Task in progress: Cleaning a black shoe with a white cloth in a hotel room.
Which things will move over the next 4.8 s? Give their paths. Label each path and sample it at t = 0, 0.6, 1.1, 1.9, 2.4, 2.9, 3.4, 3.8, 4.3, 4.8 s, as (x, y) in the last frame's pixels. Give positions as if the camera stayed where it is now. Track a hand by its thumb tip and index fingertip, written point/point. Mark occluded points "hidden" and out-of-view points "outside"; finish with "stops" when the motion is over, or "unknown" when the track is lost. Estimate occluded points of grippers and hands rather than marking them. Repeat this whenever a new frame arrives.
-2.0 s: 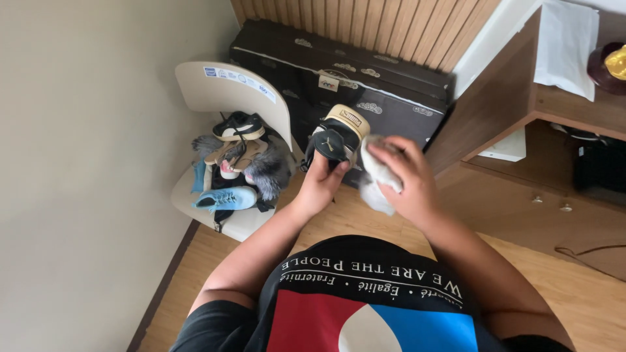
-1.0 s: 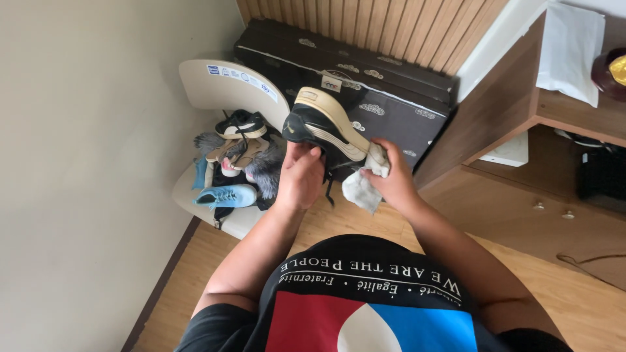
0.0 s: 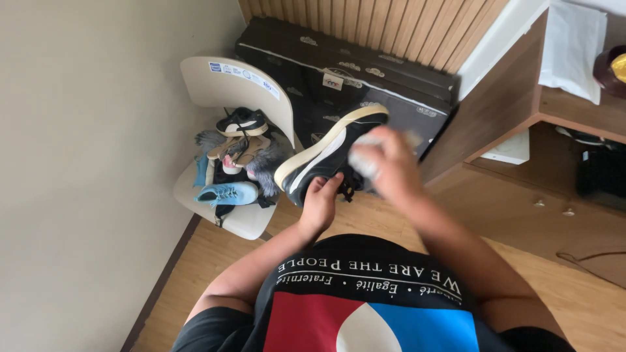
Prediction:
black sneaker with cream sole: (330, 156) (323, 164) (329, 163) (328, 166) (327, 164) (325, 161) (325, 169) (325, 168) (327, 159) (347, 158)
white cloth: (365, 156) (346, 171) (344, 183) (346, 178) (364, 161) (343, 182) (356, 160) (357, 156) (393, 144) (386, 161)
left hand: (344, 171)/(336, 191) (339, 184)/(332, 202) (341, 190)/(335, 205) (336, 185)/(330, 197) (331, 184)/(327, 198) (332, 179)/(328, 199) (328, 183)/(325, 202) (324, 185)/(322, 202) (302, 166)/(304, 188) (366, 188)/(360, 182)
right hand: (351, 148)/(365, 135) (351, 181)/(336, 163) (351, 192)/(331, 178) (350, 179)/(334, 168) (370, 169)/(355, 151) (345, 187)/(327, 174) (362, 163)/(344, 150) (365, 161)/(348, 149) (391, 146)/(388, 118) (377, 147)/(381, 115)

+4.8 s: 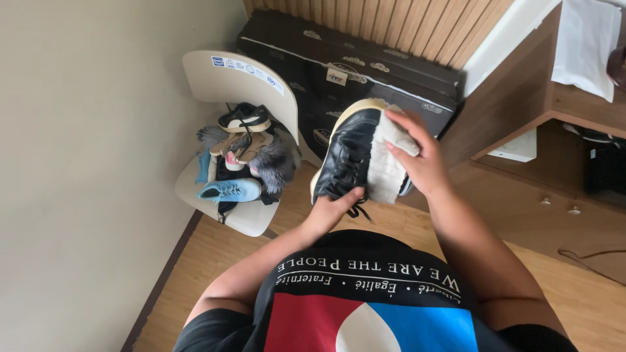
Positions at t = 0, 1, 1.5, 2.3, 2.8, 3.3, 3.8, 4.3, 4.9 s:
black sneaker with cream sole: (350, 154) (329, 152) (333, 144) (336, 137) (345, 135) (355, 121) (332, 116) (331, 122) (327, 106)
white cloth: (389, 156) (372, 152) (353, 152) (345, 186) (368, 173) (376, 157) (342, 174) (341, 174) (346, 167)
left hand: (369, 185)/(363, 179) (336, 180)/(343, 185) (333, 170)/(338, 178) (298, 149)/(327, 145) (309, 141)/(333, 139) (367, 177)/(357, 181) (324, 151)/(331, 147) (325, 156)/(331, 151) (316, 144)/(328, 145)
right hand: (380, 142)/(385, 110) (377, 151)/(362, 136) (360, 155)/(345, 135) (347, 183)/(330, 168) (362, 158)/(364, 133) (372, 140)/(373, 108) (348, 174)/(327, 162) (349, 174)/(325, 155) (358, 158)/(339, 140)

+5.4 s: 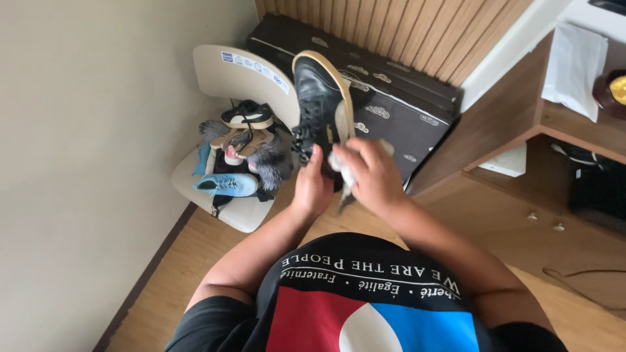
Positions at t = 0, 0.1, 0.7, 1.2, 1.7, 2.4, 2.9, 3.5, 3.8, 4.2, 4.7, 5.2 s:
black sneaker with cream sole: (322, 112) (333, 114) (324, 111) (352, 112) (338, 124) (321, 139) (330, 135) (328, 136) (337, 130) (337, 129) (330, 122) (330, 125)
white cloth: (343, 171) (344, 155) (359, 191) (364, 188) (345, 200) (358, 196) (369, 190) (344, 190) (346, 155) (357, 157) (343, 168) (361, 185)
left hand: (317, 143)/(334, 143) (323, 150)/(343, 153) (337, 136)/(338, 155) (362, 174)/(338, 172) (324, 163)/(334, 169) (300, 120)/(319, 126) (363, 183)/(343, 161) (319, 150)/(322, 131) (338, 150)/(344, 131) (321, 141)/(342, 123) (292, 134)/(329, 112) (281, 128)/(322, 110)
right hand: (350, 163)/(333, 148) (354, 155)/(336, 134) (360, 159)/(363, 141) (359, 155)/(369, 135) (345, 190)/(330, 174) (353, 191)/(359, 168) (369, 170)/(379, 153) (340, 177)/(332, 173) (347, 155)/(340, 140) (356, 157)/(352, 137) (337, 165)/(335, 149) (348, 180)/(369, 134)

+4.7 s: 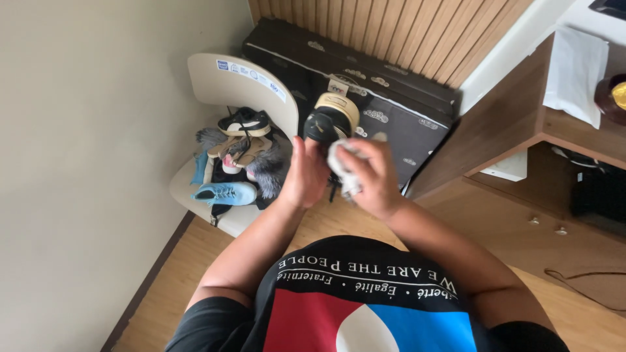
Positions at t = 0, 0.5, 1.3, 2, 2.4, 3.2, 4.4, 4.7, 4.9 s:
black sneaker with cream sole: (331, 122) (330, 125) (329, 147) (342, 157) (334, 163) (334, 173) stops
white cloth: (343, 168) (362, 185) (382, 149) (357, 151) (350, 157) (355, 153) (361, 153) (355, 161) (341, 173)
left hand: (293, 134)/(330, 112) (281, 128)/(323, 110) (344, 168)/(325, 183) (334, 166)/(334, 181) (335, 175)/(337, 190) (336, 181)/(334, 200) (332, 182)/(333, 195) stops
right hand: (338, 165)/(336, 149) (349, 180)/(370, 134) (382, 148)/(386, 124) (358, 164)/(342, 154) (360, 168)/(346, 157) (359, 160)/(350, 153) (363, 160)/(356, 153) (358, 164)/(350, 159) (347, 180)/(338, 178)

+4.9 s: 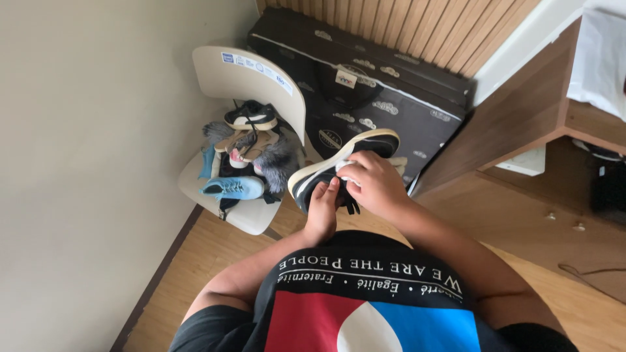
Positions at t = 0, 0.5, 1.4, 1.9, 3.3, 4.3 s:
black sneaker with cream sole: (337, 168) (341, 171) (358, 150) (349, 158) (407, 119) (496, 121)
white cloth: (345, 170) (362, 161) (383, 154) (374, 148) (432, 174) hidden
left hand: (337, 176)/(339, 189) (338, 176)/(337, 190) (359, 197)/(353, 205) (353, 190)/(355, 202) (421, 141)/(416, 135) (494, 150)/(490, 143)
right hand: (352, 177)/(342, 176) (364, 166)/(357, 158) (349, 182)/(336, 174) (368, 168)/(356, 159) (407, 192)/(409, 175) (510, 133)/(501, 141)

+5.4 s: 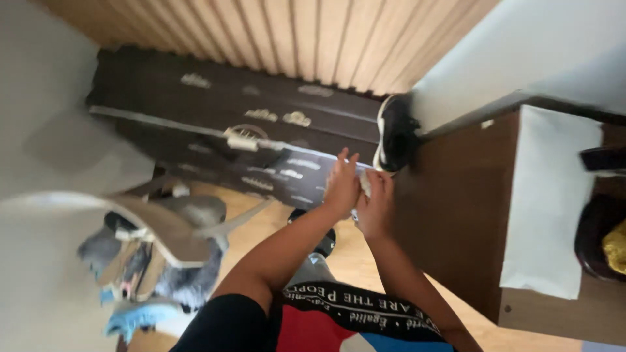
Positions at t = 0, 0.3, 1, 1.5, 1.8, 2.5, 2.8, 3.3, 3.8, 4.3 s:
black sneaker with cream sole: (125, 224) (125, 224) (125, 224) (128, 186) (103, 200) (80, 238) (128, 229) (102, 245) (82, 253) (104, 250)
white cloth: (364, 186) (295, 181) (104, 229) (126, 226) (137, 225) (152, 243) (175, 263) (149, 266) (159, 279) (104, 264)
left hand: (356, 180)/(357, 156) (291, 182)/(289, 164) (103, 235)/(90, 218) (137, 224)/(132, 214) (125, 223)/(122, 219) (98, 269)/(52, 239) (106, 296)/(71, 271) (52, 307)/(62, 299) (42, 298)/(69, 296) (139, 277)/(138, 276)
right hand: (363, 195)/(366, 173) (297, 190)/(290, 173) (120, 233)/(80, 222) (166, 199)/(158, 184) (145, 226)/(131, 209) (142, 233)/(150, 207) (173, 221)/(158, 206) (134, 234)/(147, 205) (115, 267)/(145, 236) (106, 271)/(73, 262)

